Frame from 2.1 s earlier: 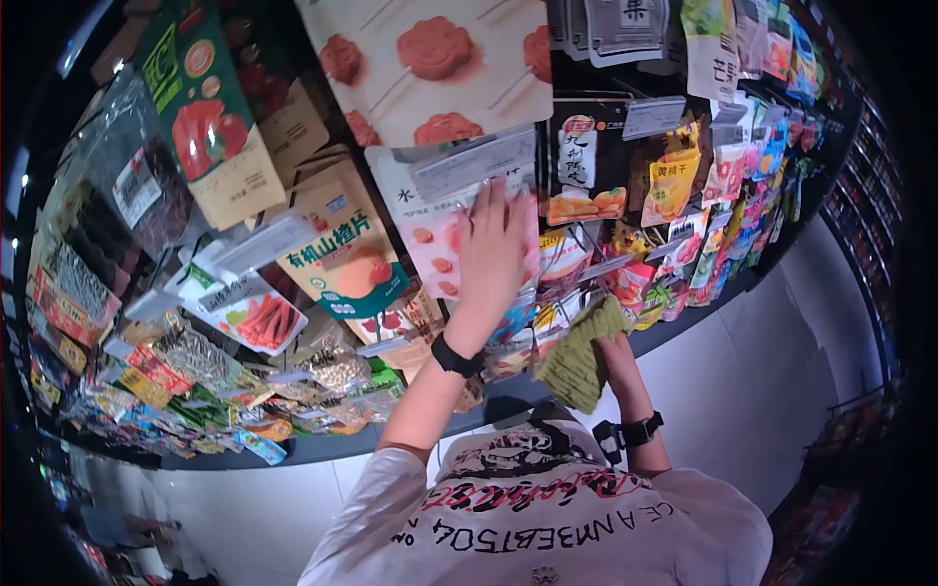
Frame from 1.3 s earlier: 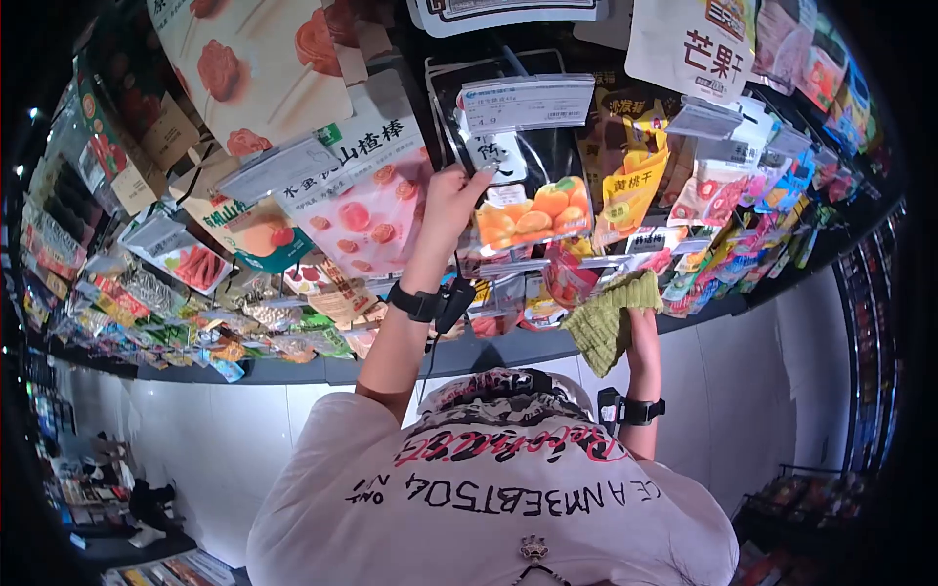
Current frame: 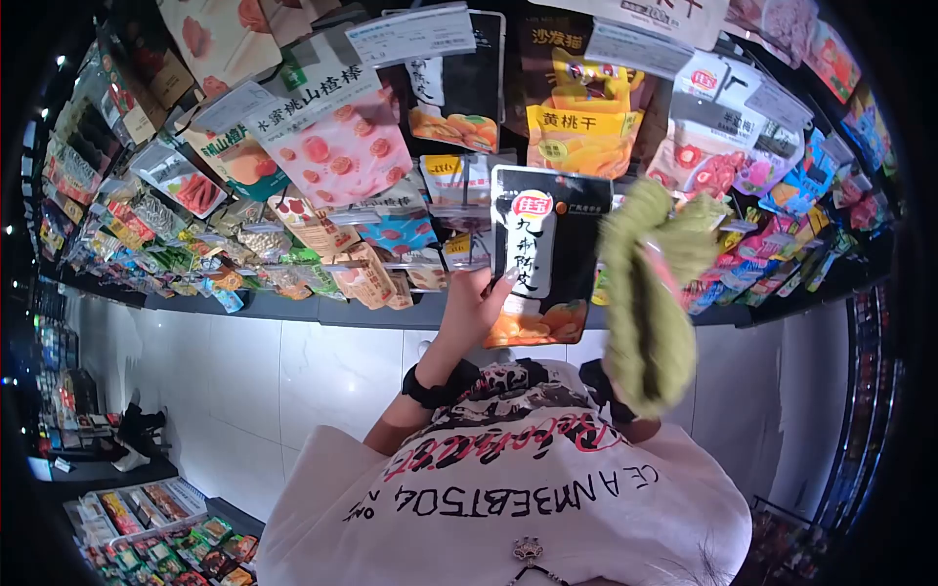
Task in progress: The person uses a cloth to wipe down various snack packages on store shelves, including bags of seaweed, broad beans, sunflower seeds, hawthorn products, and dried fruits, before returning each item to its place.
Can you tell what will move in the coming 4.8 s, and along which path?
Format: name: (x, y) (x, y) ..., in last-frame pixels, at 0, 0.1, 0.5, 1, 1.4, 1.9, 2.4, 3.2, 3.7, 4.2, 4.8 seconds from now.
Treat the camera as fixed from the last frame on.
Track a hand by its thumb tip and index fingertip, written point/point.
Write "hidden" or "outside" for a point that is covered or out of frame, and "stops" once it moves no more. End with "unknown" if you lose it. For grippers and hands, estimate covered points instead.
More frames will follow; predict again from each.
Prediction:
green cloth: (652, 293) (574, 261) (600, 290) (582, 306) (555, 349) (527, 274) (484, 212) (491, 219) (484, 219) (567, 257) (609, 272)
black dried tangerine peel bag: (545, 256) (516, 257) (553, 287) (497, 270) (498, 259) (461, 173) (478, 123) (500, 128) (488, 111) (467, 119) (467, 119)
yellow dried peach bag: (582, 110) (582, 110) (582, 110) (582, 110) (582, 110) (582, 110) (582, 110) (582, 110) (582, 110) (578, 121) (611, 212)
left hand: (508, 281)/(500, 291) (507, 286)/(500, 300) (551, 339)/(544, 340) (488, 311)/(485, 319) (467, 286)/(464, 297) (425, 206)/(394, 167) (437, 89)/(424, 44) (434, 99)/(436, 63) (460, 124)/(456, 85) (538, 145)/(525, 135) (533, 229)/(526, 231)
right hand: (604, 299)/(629, 271) (541, 303)/(547, 260) (575, 314)/(576, 274) (591, 299)/(576, 282) (581, 305)/(561, 292) (537, 251)/(536, 219) (509, 198)/(517, 168) (516, 206)/(530, 180) (505, 217)/(511, 196) (592, 248)/(606, 234) (628, 288)/(636, 273)

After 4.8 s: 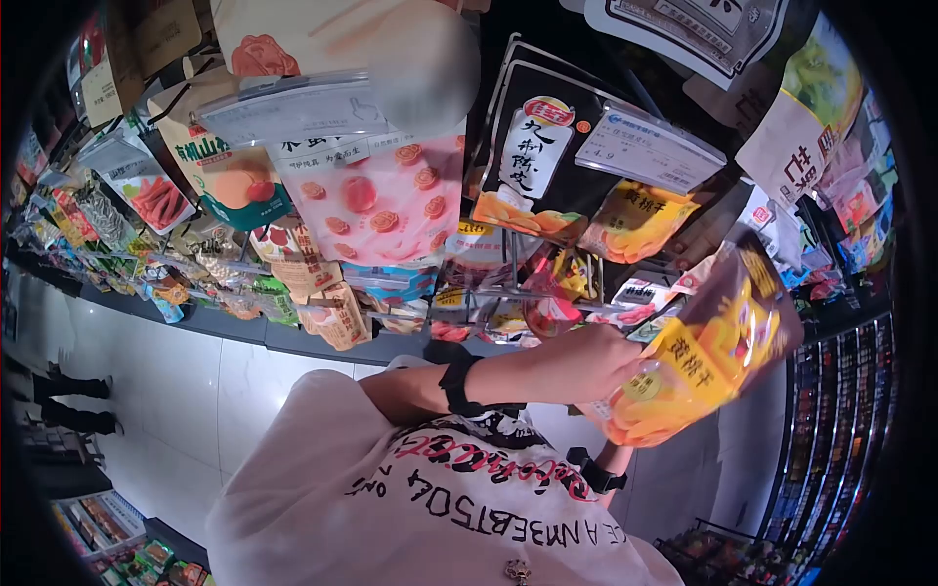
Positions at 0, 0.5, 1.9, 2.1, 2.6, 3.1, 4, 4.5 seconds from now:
green cloth: (647, 371) (691, 394) (597, 362) (588, 376) (584, 374) (588, 373) (629, 344) (598, 314)
yellow dried peach bag: (701, 352) (602, 350) (518, 393) (517, 390) (510, 388) (514, 392) (569, 389) hidden
left hand: (640, 361)/(624, 357) (559, 332)/(556, 334) (542, 345)/(545, 351) (539, 349)/(546, 355) (531, 341)/(540, 345) (536, 346)/(542, 350) (568, 374)/(565, 369) (536, 350)/(542, 345)
right hand: (652, 379)/(656, 363) (670, 397)/(690, 376) (581, 409)/(587, 392) (671, 516)/(664, 488) (710, 585)/outside (718, 576)/outside (633, 352)/(660, 318) (546, 379)/(573, 337)

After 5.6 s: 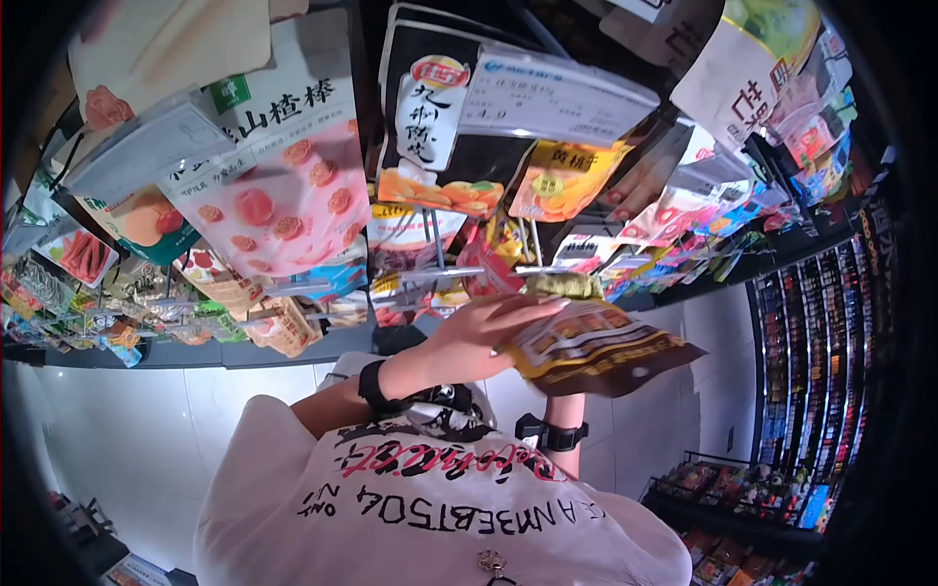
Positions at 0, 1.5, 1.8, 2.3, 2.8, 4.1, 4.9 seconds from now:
green cloth: (563, 287) (569, 319) (573, 327) (548, 308) (513, 355) (559, 367) (547, 348)
yellow dried peach bag: (594, 349) (618, 219) (608, 218) (580, 195) stops
white dried purple sweet potato bag: (413, 234) (413, 234) (413, 234) (413, 234) (413, 234) (424, 265) (471, 358)
left hand: (530, 346)/(555, 306) (592, 228)/(617, 173) (591, 220)/(603, 171) (495, 292)/(508, 264) (380, 265)/(365, 234) (407, 275)/(405, 269) (435, 353)/(434, 339)
right hand: (573, 335)/(567, 316) (603, 286)/(594, 269) (605, 288)/(597, 271) (569, 309)/(572, 289) (528, 352)/(526, 338) (571, 365)/(566, 354) (576, 349)/(564, 346)

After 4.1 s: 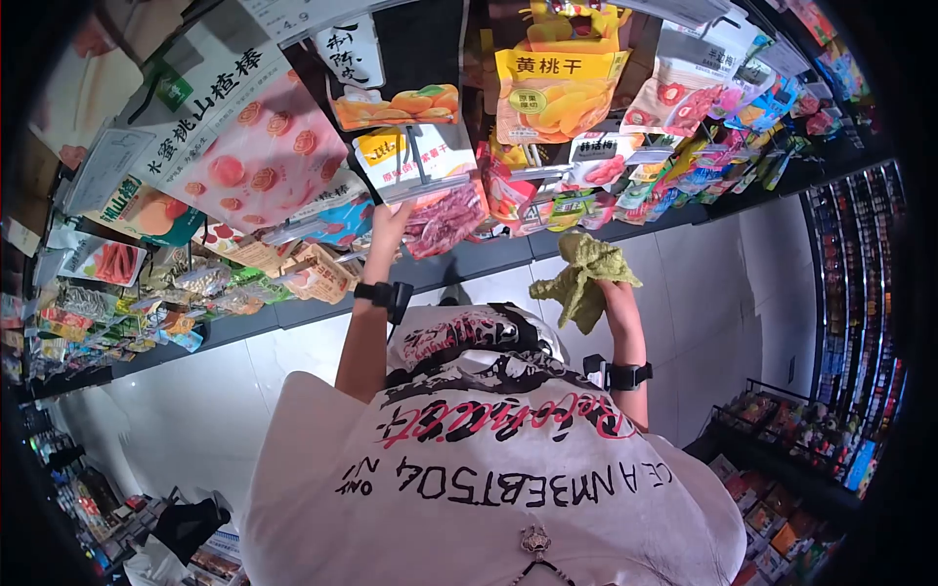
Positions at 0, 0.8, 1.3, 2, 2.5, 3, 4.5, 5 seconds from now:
green cloth: (585, 278) (564, 257) (556, 258) (610, 312) (618, 393) (613, 366) hidden (525, 233)
white dried purple sweet potato bag: (425, 188) (486, 280) (573, 392) (642, 428) (677, 476) (678, 496) (537, 380) (416, 313)
left hand: (412, 201)/(411, 196) (435, 272)/(437, 259) (534, 313)/(535, 303) (577, 388)/(564, 393) (570, 383)/(566, 375) (601, 439)/(632, 419) (504, 378)/(480, 378) (418, 313)/(400, 319)
right hand: (598, 276)/(593, 264) (596, 256)/(583, 254) (539, 315)/(533, 278) (588, 367)/(598, 330) (629, 362)/(608, 349) (629, 366)/(608, 356) unknown

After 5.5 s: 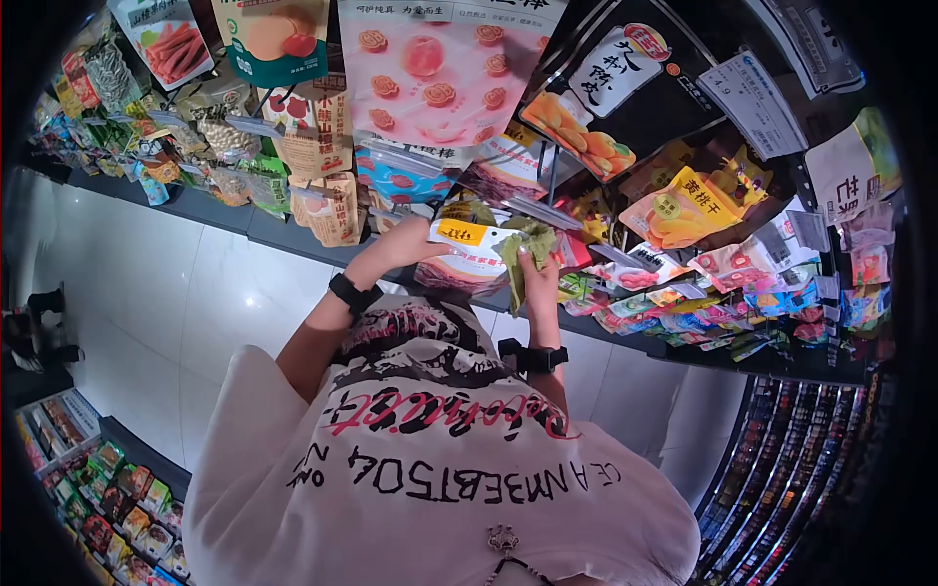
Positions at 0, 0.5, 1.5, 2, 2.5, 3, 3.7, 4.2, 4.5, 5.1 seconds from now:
green cloth: (528, 249) (547, 247) (551, 228) (564, 219) (536, 241) (535, 277) (533, 276) (549, 291) (581, 296) (541, 292)
white dried purple sweet potato bag: (466, 253) (506, 210) (515, 203) (520, 205) (532, 180) (537, 181) (507, 169) stops
pink and brown dried strawberry bag: (580, 234) (580, 234) (580, 234) (580, 234) (580, 234) (580, 234) (580, 234) (580, 234) (580, 234) (541, 240)
left hand: (445, 249)/(432, 239) (475, 229)/(475, 169) (504, 224)/(533, 195) (515, 226)/(533, 197) (519, 192)/(537, 168) (516, 192)/(523, 165) (373, 178)/(369, 166) (395, 182)/(395, 185) (381, 213)/(375, 210) (376, 229)/(369, 213)
right hand: (522, 251)/(517, 248) (566, 213)/(562, 209) (558, 207)/(555, 212) (563, 211)/(560, 207) (561, 224)/(559, 217) (561, 286)/(561, 278) (555, 285)/(553, 280) (576, 301)/(572, 295) (611, 298)/(612, 292) (576, 256)/(575, 262)

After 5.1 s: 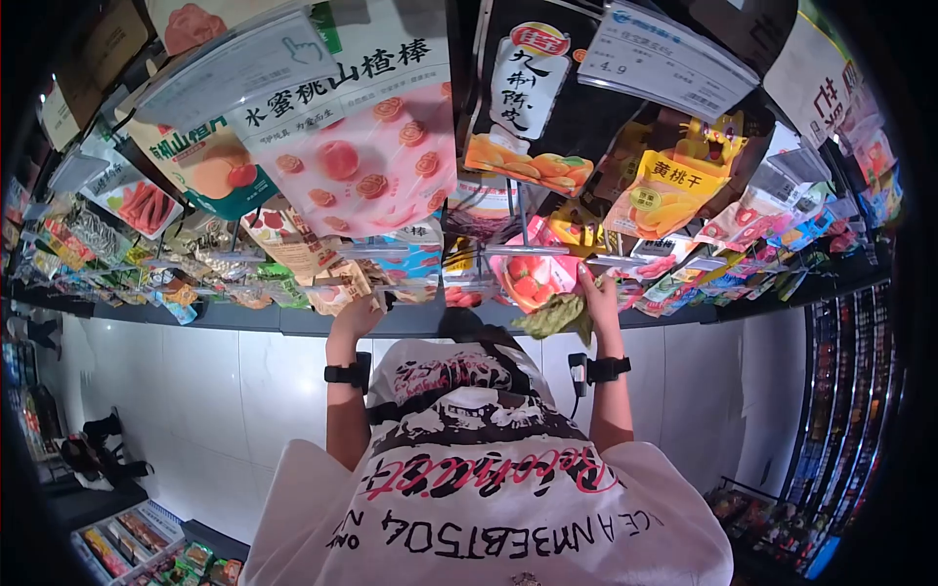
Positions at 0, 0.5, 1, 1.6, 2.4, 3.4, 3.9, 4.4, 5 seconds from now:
green cloth: (558, 318) (576, 373) (588, 412) (694, 311) (523, 273) (561, 331) (516, 340) (600, 346) (587, 356)
pink and brown dried strawberry bag: (542, 267) (553, 302) (579, 329) (550, 280) (490, 192) (432, 306) (363, 254) (541, 251) (540, 254)
left hand: (383, 308)/(373, 294) (486, 287)/(496, 290) (551, 360)/(559, 343) (530, 317)/(533, 297) (472, 278)/(476, 246) (454, 325)/(439, 267) (437, 313)/(438, 272) (495, 325)/(503, 294) (481, 285)/(451, 219)
right hand: (581, 271)/(583, 277) (595, 312)/(586, 312) (589, 388)/(583, 369) (724, 336)/(715, 315) (553, 283)/(610, 230) (539, 341)/(548, 317) (509, 360)/(514, 334) (548, 324)/(567, 282) (572, 333)/(591, 299)

